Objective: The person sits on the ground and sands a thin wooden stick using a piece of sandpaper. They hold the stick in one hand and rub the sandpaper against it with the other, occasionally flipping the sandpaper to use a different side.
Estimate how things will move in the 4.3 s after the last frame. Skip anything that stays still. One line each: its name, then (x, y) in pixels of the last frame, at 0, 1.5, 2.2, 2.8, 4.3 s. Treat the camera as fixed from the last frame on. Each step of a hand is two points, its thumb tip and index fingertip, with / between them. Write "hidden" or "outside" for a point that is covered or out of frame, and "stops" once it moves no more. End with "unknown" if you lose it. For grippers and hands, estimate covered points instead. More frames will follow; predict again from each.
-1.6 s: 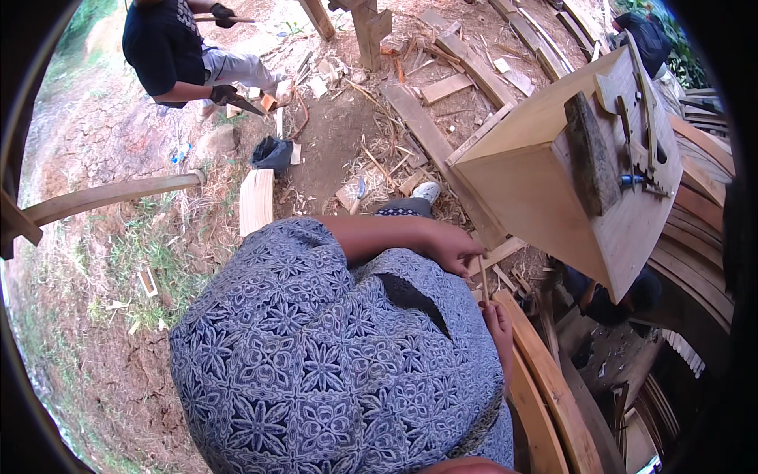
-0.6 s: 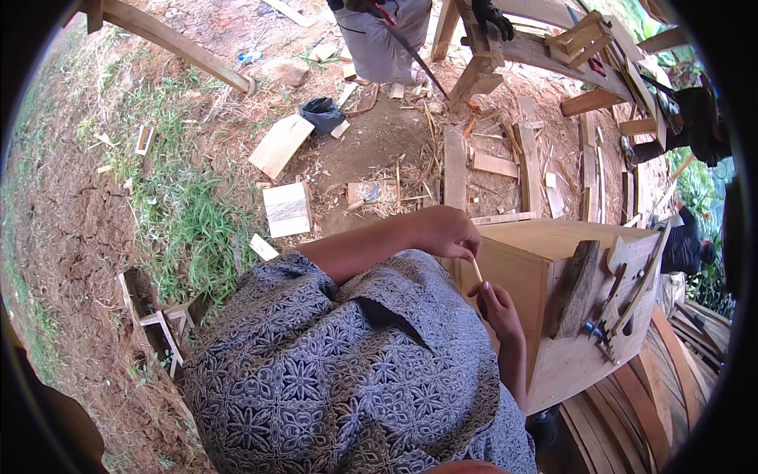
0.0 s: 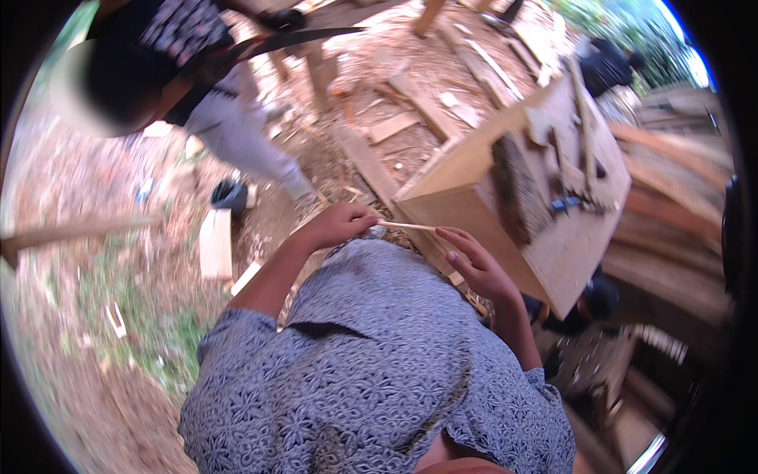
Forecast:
curled maroon sandpaper sheet: hidden hidden (631, 157) (489, 232) (438, 243)
left hand: (378, 221)/(364, 233) (290, 305)/(279, 305) (317, 266)/(306, 263) (474, 246)/(482, 228) (431, 234)/(441, 219)
right hand: (452, 254)/(442, 235) (599, 159)/(599, 153) (635, 161)/(633, 151) (489, 248)/(497, 212) (440, 259)/(447, 228)

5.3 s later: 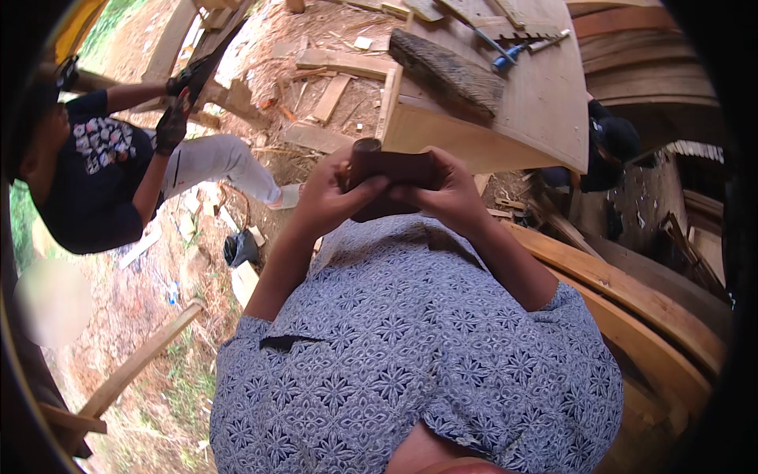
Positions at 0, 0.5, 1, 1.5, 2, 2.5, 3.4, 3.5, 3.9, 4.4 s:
thin wooden stick: hidden hidden hidden (524, 117) (503, 118) (481, 121) (483, 119) (486, 119) (532, 122) (515, 107)
curled maroon sandpaper sheet: (388, 184) (422, 177) (517, 173) (529, 125) (542, 124) (547, 123) (546, 128) (548, 129) (545, 135) (531, 136)
wooden-handled knife: (476, 28) (476, 28) (476, 28) (476, 28) (471, 28) (496, 22) (575, 195) (572, 187) (561, 138) (534, 126)
left hand: (384, 181)/(378, 159) (415, 165)/(405, 136) (517, 159)/(519, 128) (531, 129)/(524, 111) (533, 131)/(525, 122) (543, 137)/(528, 127) (535, 134)/(527, 122) (535, 135)/(529, 121) (538, 137)/(535, 115) (532, 116)/(515, 109)
right hand: (399, 193)/(395, 162) (446, 170)/(446, 148) (537, 170)/(542, 159) (535, 110)/(540, 90) (510, 53)/(510, 46) (525, 34)/(526, 35) (582, 185)/(569, 171) (577, 184)/(565, 169) (565, 156)/(563, 129) (549, 137)/(538, 119)

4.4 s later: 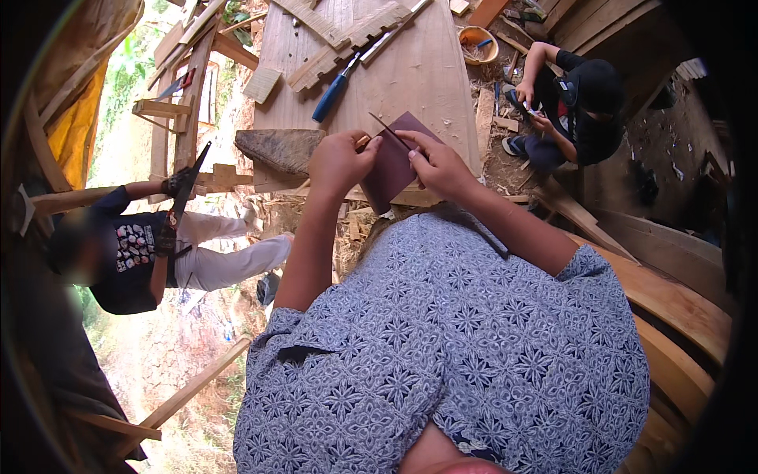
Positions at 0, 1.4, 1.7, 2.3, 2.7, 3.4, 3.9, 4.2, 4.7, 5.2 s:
thin wooden stick: (359, 143) (327, 159) (331, 156) (333, 153) (334, 150) (348, 145) (370, 137) (364, 144) (351, 156) (336, 171)
curled maroon sandpaper sheet: (394, 162) (401, 159) (398, 168) (401, 164) (402, 155) (408, 156) (399, 165) (397, 181) (386, 217) (375, 223)
wooden-handled knife: (406, 145) (412, 140) (399, 131) (404, 132) (416, 141) (431, 150) (437, 109) (417, 107) (402, 133) (413, 125)
left hand: (381, 143)/(367, 142) (385, 135)/(377, 136) (389, 137)/(384, 135) (391, 133)/(385, 130) (390, 131)/(386, 129) (399, 130)/(391, 128) (388, 129)/(382, 128) (386, 147)/(383, 140) (383, 197)/(369, 190) (376, 187)/(367, 192)
right hand: (413, 155)/(402, 137) (424, 153)/(416, 139) (410, 143)/(404, 133) (415, 143)/(410, 133) (426, 151)/(425, 136) (435, 156)/(434, 143) (441, 129)/(436, 111) (411, 140)/(403, 112) (400, 185)/(399, 173) (392, 191)/(384, 174)

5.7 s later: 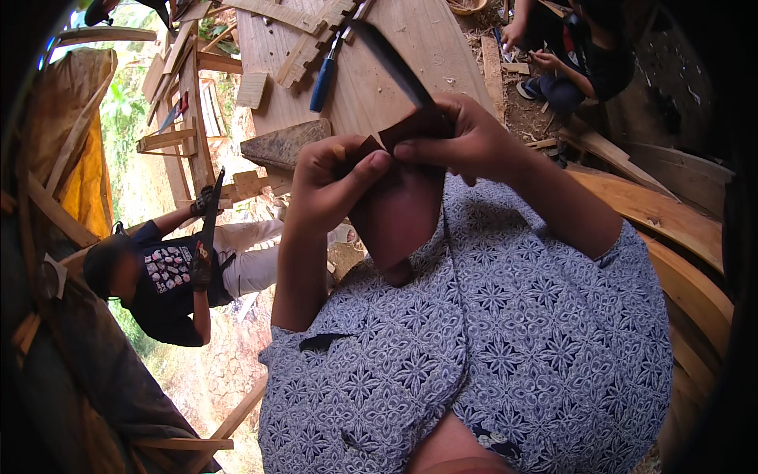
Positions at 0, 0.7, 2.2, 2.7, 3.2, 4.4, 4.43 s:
thin wooden stick: (346, 161) (352, 165) (347, 190) (339, 184) (332, 179) (318, 177) (314, 175)
curled maroon sandpaper sheet: (399, 201) (402, 196) (404, 213) (404, 216) (397, 207) (383, 212) (384, 211)
wooden-handled knife: (409, 81) (382, 95) (377, 121) (397, 92) (397, 83) (400, 80) (403, 72)
left hand: (387, 157)/(388, 162) (387, 175)/(387, 184) (388, 197)/(397, 189) (390, 183)/(401, 181) (385, 182)/(396, 178) (371, 188)/(379, 188) (369, 186)/(379, 185)
right hand: (407, 157)/(394, 143) (401, 164)/(389, 151) (408, 196)/(392, 184) (399, 168)/(398, 166) (407, 179)/(402, 170) (389, 182)/(368, 153) (387, 181)/(366, 149)

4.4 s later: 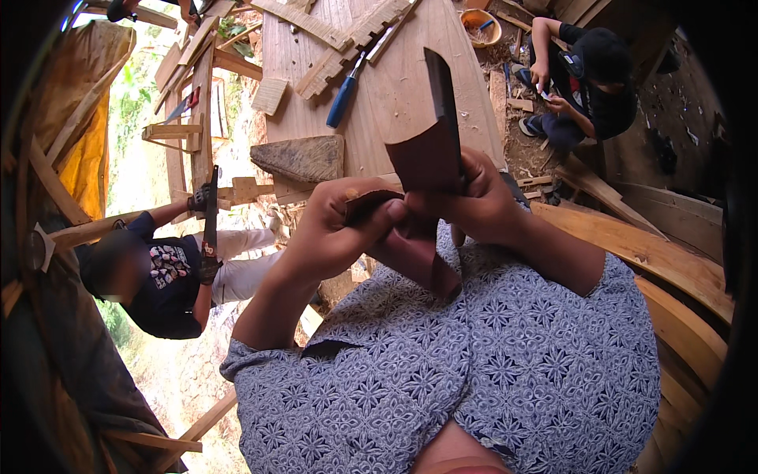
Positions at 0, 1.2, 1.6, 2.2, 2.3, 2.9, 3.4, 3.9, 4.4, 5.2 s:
thin wooden stick: (352, 194) (317, 174) (329, 159) (354, 149) (359, 147) (386, 138) (325, 120) (356, 99) (356, 96) (362, 88)
curled maroon sandpaper sheet: (413, 235) (401, 154) (401, 169) (400, 156) (405, 155) (417, 135) (427, 109) (427, 105) (417, 102) (428, 101)
wooden-handled knife: (445, 111) (456, 155) (444, 159) (467, 138) (466, 127) (425, 90) (434, 73) (454, 74) (461, 132) (438, 111)
left hand: (404, 210)/(410, 211) (405, 158)/(398, 117) (417, 155)/(408, 121) (403, 138)/(403, 112) (405, 141)/(411, 116) (404, 142)/(393, 123) (419, 94)/(417, 79) (410, 97)/(405, 97) (401, 90)/(406, 86) (414, 94)/(421, 83)
right hand: (420, 208)/(403, 177) (482, 173)/(454, 140) (463, 176)/(436, 154) (471, 165)/(466, 134) (465, 149)/(463, 117) (423, 127)/(418, 82) (430, 104)/(430, 68) (442, 98)/(451, 69) (476, 157)/(458, 134) (446, 128)/(432, 109)

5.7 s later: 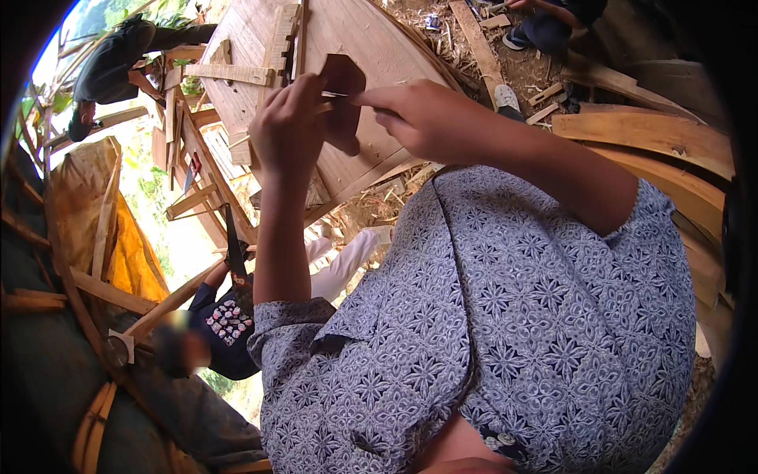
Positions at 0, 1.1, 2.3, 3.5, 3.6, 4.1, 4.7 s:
thin wooden stick: (272, 129) hidden hidden (317, 226) (359, 238) (381, 299) (385, 346)
curled maroon sandpaper sheet: (340, 104) (288, 136) (327, 211) (298, 135) (298, 135) (298, 135) hidden
small cut piece of sandpaper: hidden hidden (280, 176) (373, 196) (385, 203) (380, 283) (384, 329)
wooden-handled knife: (358, 98) (372, 140) (319, 105) (333, 129) (333, 129) (333, 129) hidden
left hand: (320, 97)/(320, 85) (252, 131)/(248, 126) (270, 202)/(268, 195) (309, 234)/(302, 221) (328, 248)/(320, 238) (358, 308)/(355, 296) (375, 353)/(376, 347)
right hand: (385, 117)/(358, 103) (408, 156)/(377, 138) (336, 118)/(326, 89) (392, 175)/(380, 178) (412, 203)/(403, 203) (378, 283)/(375, 280) (371, 333)/(384, 330)

